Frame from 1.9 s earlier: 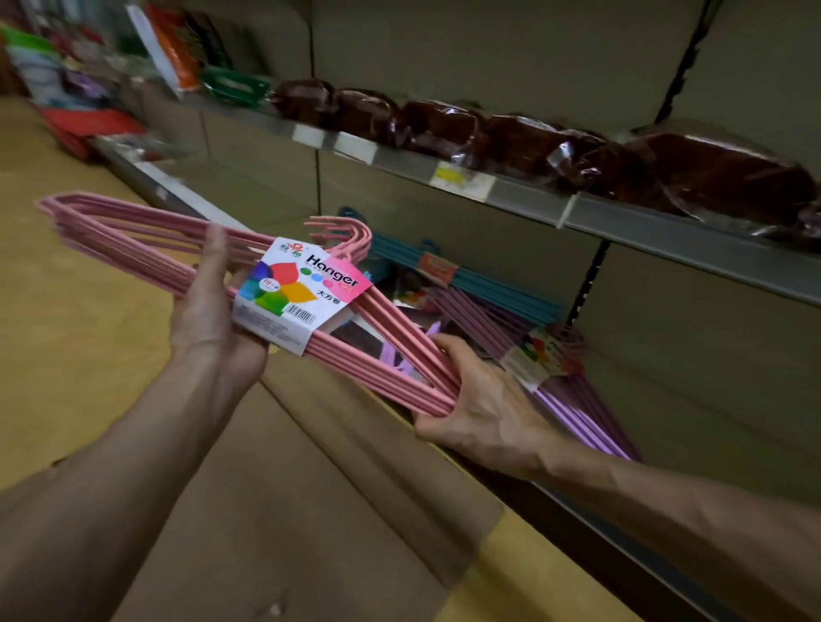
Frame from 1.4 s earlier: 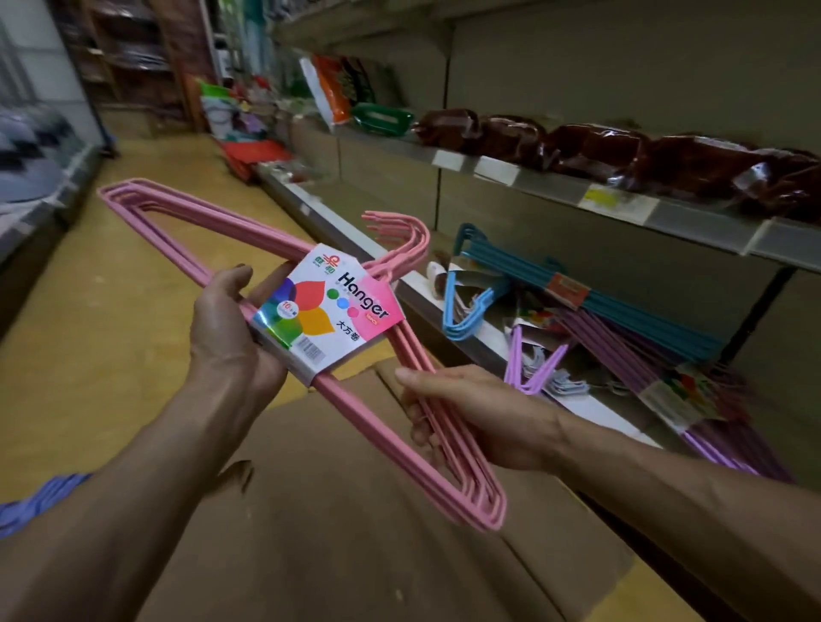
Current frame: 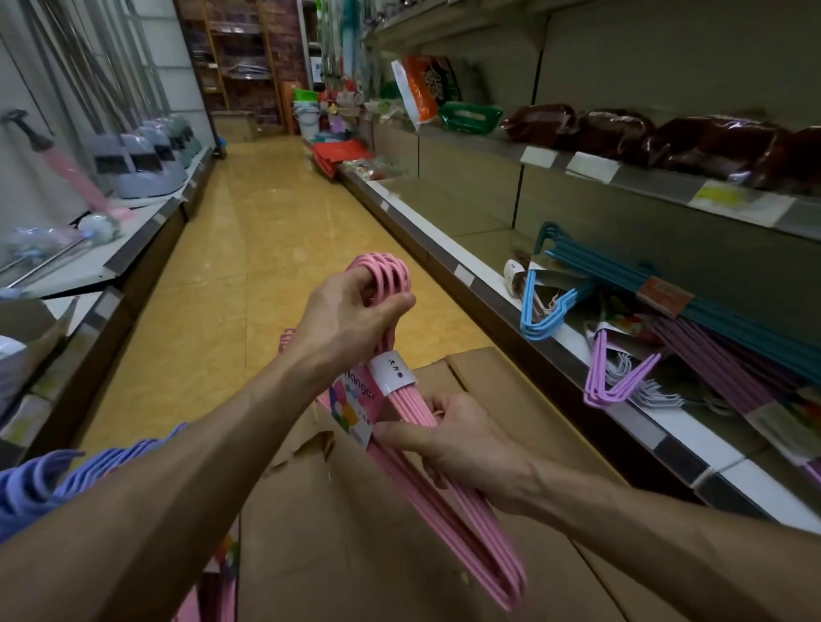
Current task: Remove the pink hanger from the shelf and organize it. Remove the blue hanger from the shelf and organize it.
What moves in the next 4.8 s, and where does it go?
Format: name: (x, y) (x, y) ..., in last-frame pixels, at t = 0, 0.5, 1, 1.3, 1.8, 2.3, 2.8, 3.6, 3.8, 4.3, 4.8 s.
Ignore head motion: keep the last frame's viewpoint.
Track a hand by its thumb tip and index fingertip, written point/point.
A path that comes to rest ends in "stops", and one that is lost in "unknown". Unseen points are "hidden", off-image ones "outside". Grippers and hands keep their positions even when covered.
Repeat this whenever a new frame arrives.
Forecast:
pink hanger bundle: (385, 404) (324, 448) (239, 521) (226, 539) stops
blue hanger bundle: (665, 296) (665, 296) (665, 296) (665, 296) (665, 296) (665, 296) (665, 296) (665, 296) (665, 296) (663, 293) (683, 290)
left hand: (412, 292)/(402, 282) (322, 342)/(320, 351) (207, 453)/(197, 400) (194, 469)/(185, 419) (211, 430)/(196, 393) (221, 344)/(229, 338) (343, 313)/(352, 297) (618, 267)/(622, 255) (642, 289)/(643, 276) (658, 307)/(666, 300) (661, 310)/(666, 304)
right hand: (375, 432)/(392, 418) (315, 512)/(298, 472) (225, 591)/(225, 559) (214, 612)/(210, 580) (207, 621)/(206, 590) (229, 606)/(270, 558) (394, 506)/(396, 484) (760, 352)/(803, 309) (754, 369)/(786, 316) (758, 371)/(765, 337) (799, 368)/(792, 325)

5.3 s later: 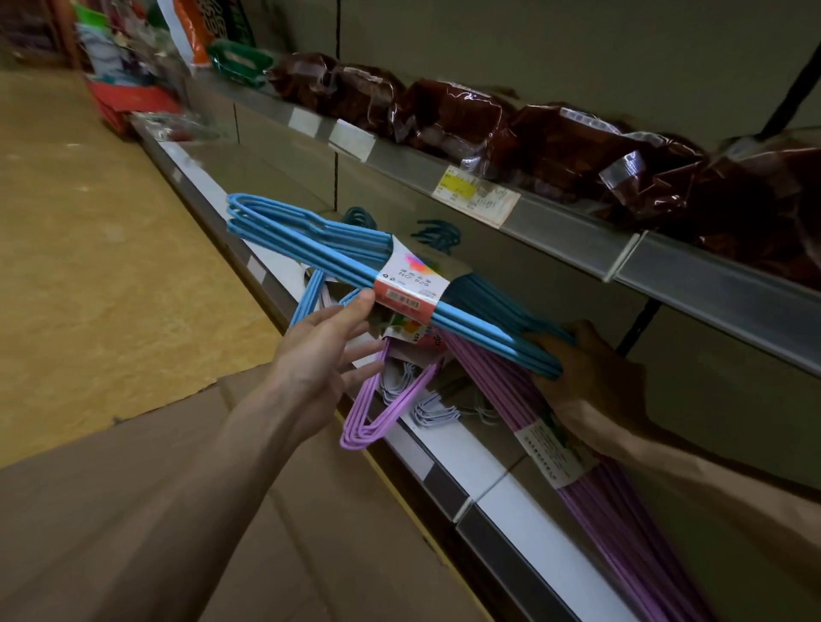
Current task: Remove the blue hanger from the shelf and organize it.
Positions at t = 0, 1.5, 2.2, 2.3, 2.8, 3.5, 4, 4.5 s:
blue hanger bundle: (410, 282) outside outside outside outside outside outside outside
left hand: (376, 295)/(366, 304) outside outside outside outside outside outside outside
right hand: (528, 366)/(523, 333) outside outside outside outside outside outside outside

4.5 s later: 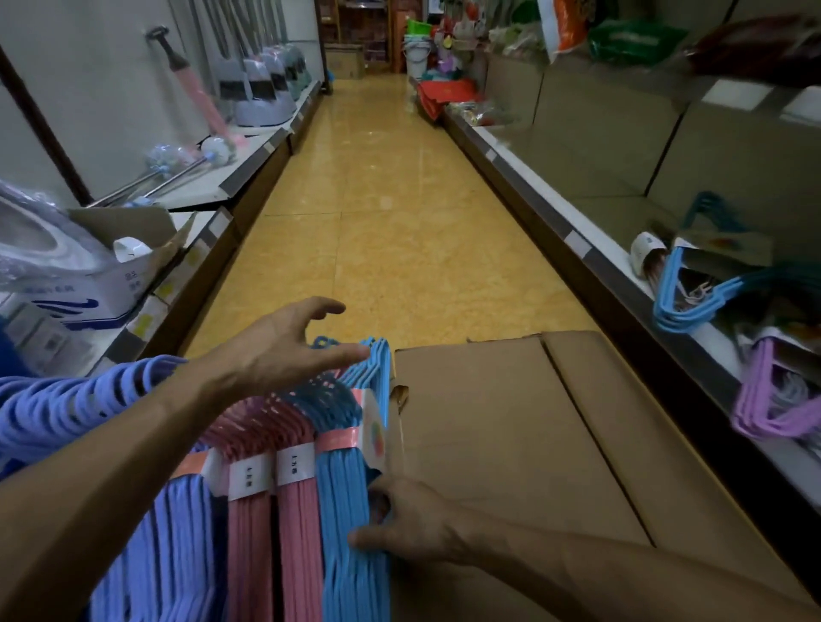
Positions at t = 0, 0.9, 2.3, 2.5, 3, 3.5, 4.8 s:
blue hanger bundle: (716, 254) (716, 254) (706, 219) (642, 223) (457, 216) (388, 217) (489, 296)
left hand: (372, 351)/(349, 303) (705, 236)/(705, 219) (653, 294)/(651, 279) (592, 299)/(588, 285) (412, 214)/(396, 244) (269, 158)/(292, 190) (467, 197)/(456, 195)
right hand: (343, 532)/(355, 503) (710, 345)/(702, 350) (736, 318)/(714, 308) (701, 331)/(694, 320) (588, 363)/(592, 336) (554, 407)/(506, 360) (518, 336)/(536, 338)

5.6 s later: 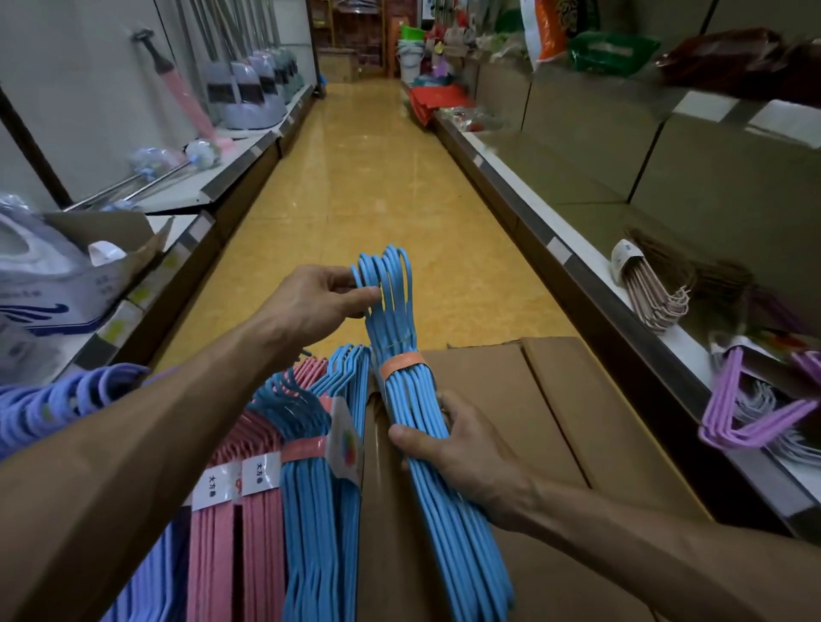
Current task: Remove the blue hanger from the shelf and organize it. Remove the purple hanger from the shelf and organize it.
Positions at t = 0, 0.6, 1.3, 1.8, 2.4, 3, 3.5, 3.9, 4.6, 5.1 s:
blue hanger bundle: (410, 391) (383, 436) (362, 452) (361, 442) stops
purple hanger bundle: outside outside outside outside outside outside outside outside (702, 362) (533, 353)
left hand: (380, 291)/(382, 289) (350, 365)/(365, 298) (321, 396)/(340, 336) (456, 323)/(467, 300) outside outside outside outside (455, 160)/(509, 223) (377, 228)/(380, 247)
right hand: (391, 426)/(409, 413) (368, 481)/(371, 454) (346, 513)/(349, 489) (494, 510)/(491, 487) outside outside outside outside (616, 406)/(632, 403) (523, 400)/(541, 394)

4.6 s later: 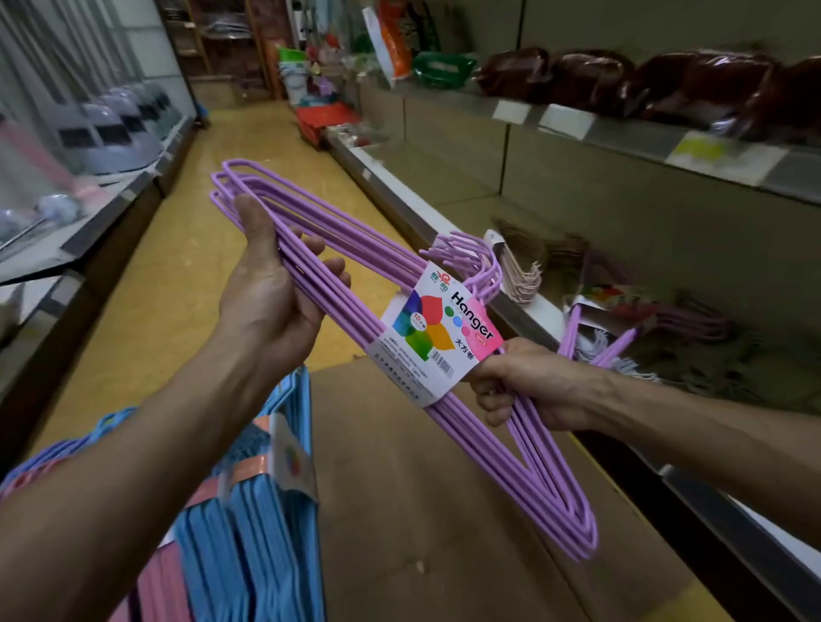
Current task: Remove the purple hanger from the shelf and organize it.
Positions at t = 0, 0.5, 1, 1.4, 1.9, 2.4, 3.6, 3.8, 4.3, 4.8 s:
purple hanger bundle: (436, 333) (374, 345) (389, 366) (366, 416) (324, 459) (321, 464) stops
purple hanger bundle: (613, 308) (613, 308) (613, 308) (613, 308) (613, 308) (613, 308) (616, 306) (624, 306) (637, 320) (663, 312)
left hand: (248, 197)/(314, 243) (209, 265)/(226, 281) (253, 285)/(266, 288) (282, 314)/(286, 306) (286, 387)/(290, 356) (283, 396)/(286, 370) (510, 307)/(516, 307) (499, 310)/(507, 310) (520, 306)/(525, 305) (557, 313)/(560, 309)
right hand: (456, 379)/(464, 373) (386, 392)/(397, 383) (374, 404)/(379, 396) (338, 448)/(355, 434) (297, 498)/(312, 461) (310, 503)/(316, 482) (583, 331)/(573, 352) (593, 340)/(576, 345) (641, 404)/(625, 398) (683, 405)/(678, 396)

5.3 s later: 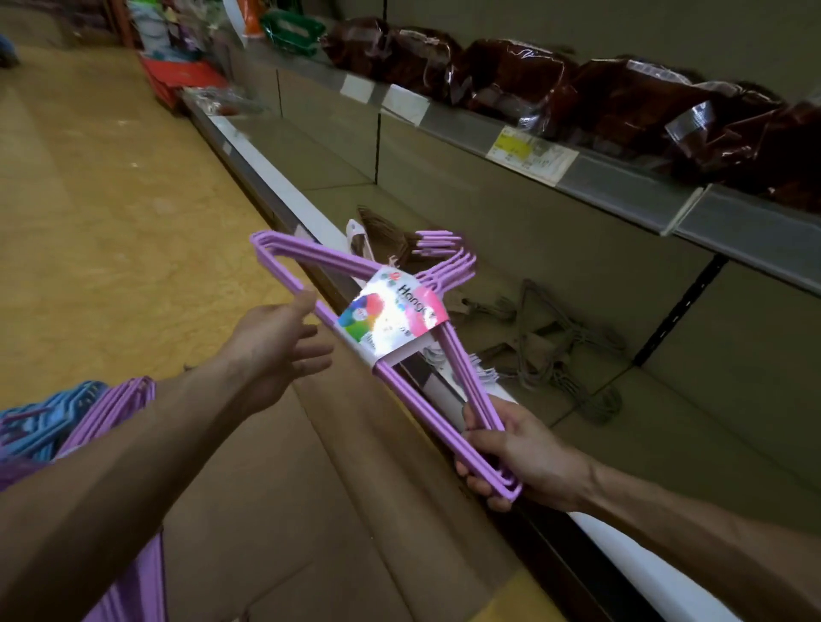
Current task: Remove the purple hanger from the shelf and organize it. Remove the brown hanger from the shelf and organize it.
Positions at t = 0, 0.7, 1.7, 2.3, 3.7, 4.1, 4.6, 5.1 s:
purple hanger bundle: (391, 314) (157, 333) (152, 353) (219, 399) (156, 489) stops
left hand: (317, 287)/(309, 303) outside (10, 319)/(38, 325) (27, 321)/(31, 306) (74, 368)/(94, 349) (195, 313)/(212, 299) (293, 284)/(298, 268) (303, 311)/(303, 293)
right hand: (463, 440)/(470, 426) (277, 482)/(271, 468) (186, 407)/(231, 408) (193, 445)/(218, 452) (165, 506)/(183, 496) (303, 377)/(308, 361) (391, 256)/(386, 279) (388, 267)/(378, 270)

